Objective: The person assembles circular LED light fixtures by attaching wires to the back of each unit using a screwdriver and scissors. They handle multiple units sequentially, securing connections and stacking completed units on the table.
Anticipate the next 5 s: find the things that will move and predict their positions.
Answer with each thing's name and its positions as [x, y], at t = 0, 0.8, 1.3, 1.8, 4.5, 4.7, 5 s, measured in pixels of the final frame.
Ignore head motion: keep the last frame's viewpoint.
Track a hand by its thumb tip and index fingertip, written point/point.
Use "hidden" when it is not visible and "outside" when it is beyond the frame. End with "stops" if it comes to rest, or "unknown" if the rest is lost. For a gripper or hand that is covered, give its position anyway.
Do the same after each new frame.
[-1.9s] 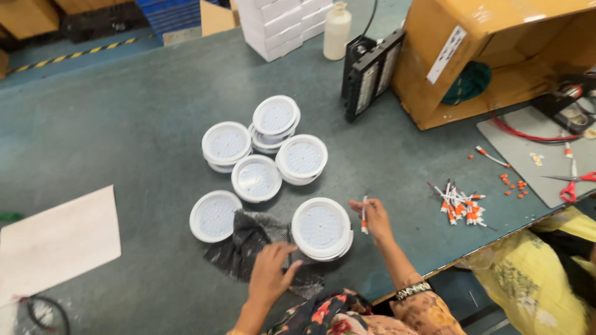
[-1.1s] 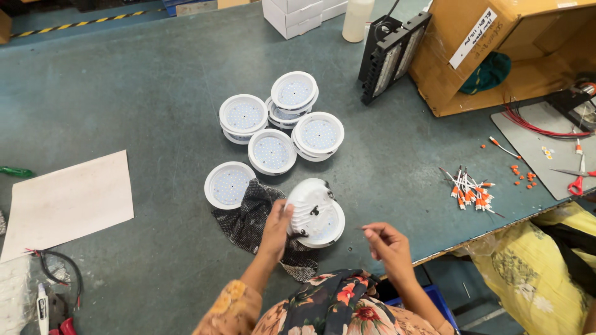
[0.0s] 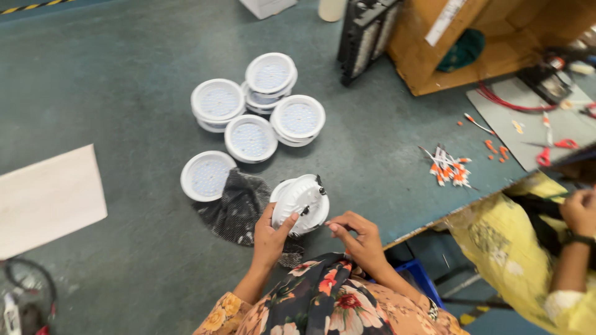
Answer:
green-handled screwdriver: outside outside outside outside outside outside [77, 169]
short white wire with orange connector: [337, 226] [338, 231] [334, 218] [308, 232] hidden hidden hidden
left hand: [296, 215]/[292, 205] [301, 232]/[310, 219] [310, 238]/[310, 223] [307, 239]/[306, 233] [11, 181]/[8, 174] [8, 175]/outside [130, 207]/[110, 206]
right hand: [334, 225]/[331, 224] [336, 233]/[335, 228] [336, 215]/[332, 216] [319, 226]/[315, 234] unknown

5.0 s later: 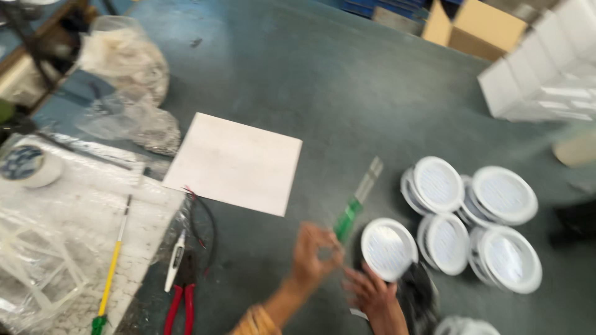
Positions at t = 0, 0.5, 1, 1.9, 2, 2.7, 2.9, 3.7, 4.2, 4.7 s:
left hand: [340, 249]/[328, 237] outside outside outside outside outside outside outside outside outside
right hand: [392, 283]/[365, 269] outside outside outside outside outside outside outside outside outside

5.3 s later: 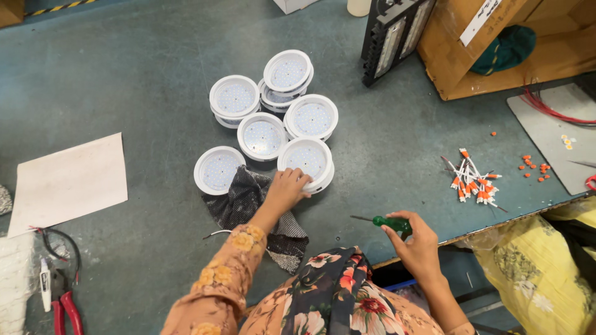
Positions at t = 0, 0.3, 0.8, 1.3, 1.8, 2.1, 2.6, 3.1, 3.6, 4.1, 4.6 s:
white round LED light fixture: [304, 163] [305, 142] [328, 228] [325, 228] [324, 230] [327, 224] [322, 211] [314, 211] stops
green-handled screwdriver: [379, 221] [383, 227] [381, 239] [353, 231] [356, 235] [376, 267] [356, 274] [350, 255] [350, 245] [345, 246] [339, 255]
left hand: [309, 198]/[310, 182] [296, 156]/[294, 151] [300, 222]/[309, 223] [316, 230]/[309, 229] [319, 233]/[312, 229] [327, 236]/[326, 231] [320, 233]/[318, 225] [311, 230]/[311, 218] stops
right hand: [385, 227]/[395, 215] [387, 228]/[400, 214] [419, 219]/[411, 231] [377, 213]/[375, 227] [374, 216]/[368, 228] [377, 272]/[376, 250] [360, 271]/[349, 266] [348, 265]/[344, 254] [352, 258]/[345, 249] [350, 253]/[340, 244] [345, 257]/[332, 250]

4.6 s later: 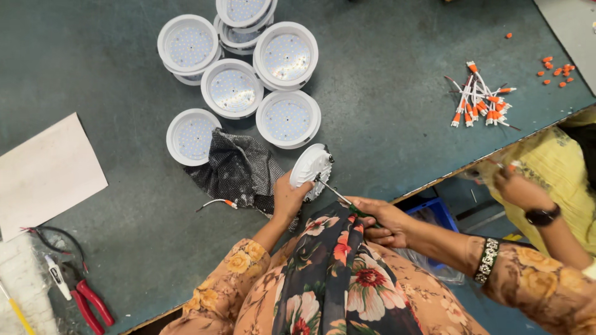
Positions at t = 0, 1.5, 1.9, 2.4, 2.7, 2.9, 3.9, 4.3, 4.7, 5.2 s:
white round LED light fixture: [311, 171] [285, 190] [171, 273] [197, 244] [245, 203] [284, 184] [309, 176] [313, 174] [320, 180] [355, 205]
green-handled screwdriver: [349, 204] [340, 135] stops
short white wire with orange connector: [219, 201] [219, 201] [216, 213] [248, 206] [274, 200] [305, 204] [334, 207] [332, 208] [347, 193] hidden
left hand: [312, 184]/[310, 171] [272, 195]/[262, 185] [165, 282]/[155, 281] [187, 254]/[180, 248] [237, 214]/[226, 203] [278, 196]/[267, 185] [314, 194]/[300, 187] [318, 193]/[303, 185] [323, 202]/[309, 195] [339, 250]/[329, 259]
right hand: [354, 212]/[339, 204] [328, 162]/[324, 151] [235, 203]/[233, 200] [212, 200]/[212, 194] [283, 191]/[279, 189] [305, 199]/[307, 193] [328, 192]/[332, 191] [331, 193]/[335, 192] [343, 183]/[347, 181] [367, 205]/[373, 176]

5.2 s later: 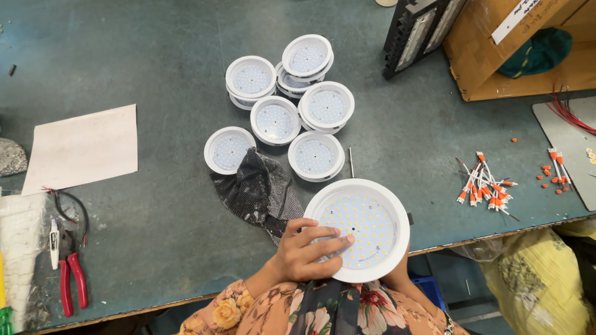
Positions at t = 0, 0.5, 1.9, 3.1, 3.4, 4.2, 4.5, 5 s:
white round LED light fixture: [357, 230] [361, 236] [360, 237] [361, 228] [362, 218] [418, 163] [427, 134] [424, 140]
white round LED light fixture: [316, 155] [316, 155] [316, 155] [316, 155] [316, 155] [316, 155] [316, 155] [308, 170]
green-handled screwdriver: [351, 166] [351, 166] [351, 166] [351, 166] [351, 166] [351, 166] [351, 166] [355, 183]
short white wire with orange connector: hidden hidden hidden [354, 226] [357, 215] [403, 187] [416, 158] [413, 163]
left hand: [341, 257]/[331, 262] [341, 266]/[332, 269] [337, 267]/[329, 266] [342, 254]/[337, 247] [347, 243]/[346, 236] [321, 208]/[320, 183] [310, 196]/[310, 173] [306, 176]/[303, 171]
right hand: [363, 240]/[373, 216] [377, 243]/[369, 223] [363, 244]/[361, 221] [372, 238]/[364, 227] [368, 241]/[361, 227] [430, 174]/[422, 169] [422, 149]/[429, 146] [356, 192]/[362, 181]

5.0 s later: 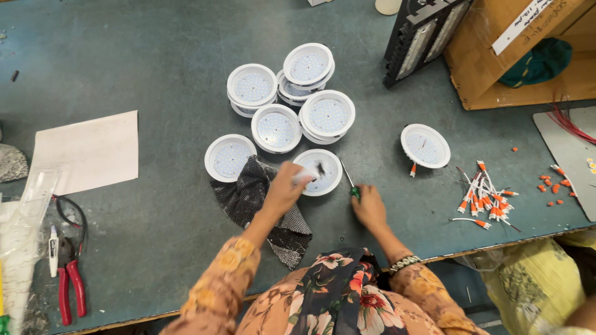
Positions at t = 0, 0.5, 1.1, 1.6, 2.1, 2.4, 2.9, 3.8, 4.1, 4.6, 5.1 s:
white round LED light fixture: [305, 174] [279, 216] [273, 218] [274, 217] [274, 217] [274, 217] [272, 213] [277, 213] [280, 213] [275, 216] [275, 216]
green-handled screwdriver: [353, 188] [294, 223] [252, 213] [221, 205] [217, 198] [216, 191] [217, 179] [231, 192] [224, 195] [289, 212] [312, 222]
left hand: [304, 181]/[300, 175] [270, 216]/[267, 214] [276, 217]/[268, 215] [279, 216]/[272, 215] [280, 217]/[272, 216] [278, 216]/[271, 215] [277, 215]/[270, 215] [279, 212]/[272, 211] [278, 212]/[271, 211] [262, 212]/[249, 203] [280, 193]/[277, 178]
right hand: [353, 195]/[359, 185] [331, 239]/[327, 225] [316, 243]/[312, 232] [312, 238]/[307, 229] [312, 234]/[308, 225] [316, 227]/[302, 220] [305, 219]/[306, 214] [311, 216]/[313, 217] [310, 226]/[313, 217] [341, 240]/[341, 230] [346, 251]/[347, 241]

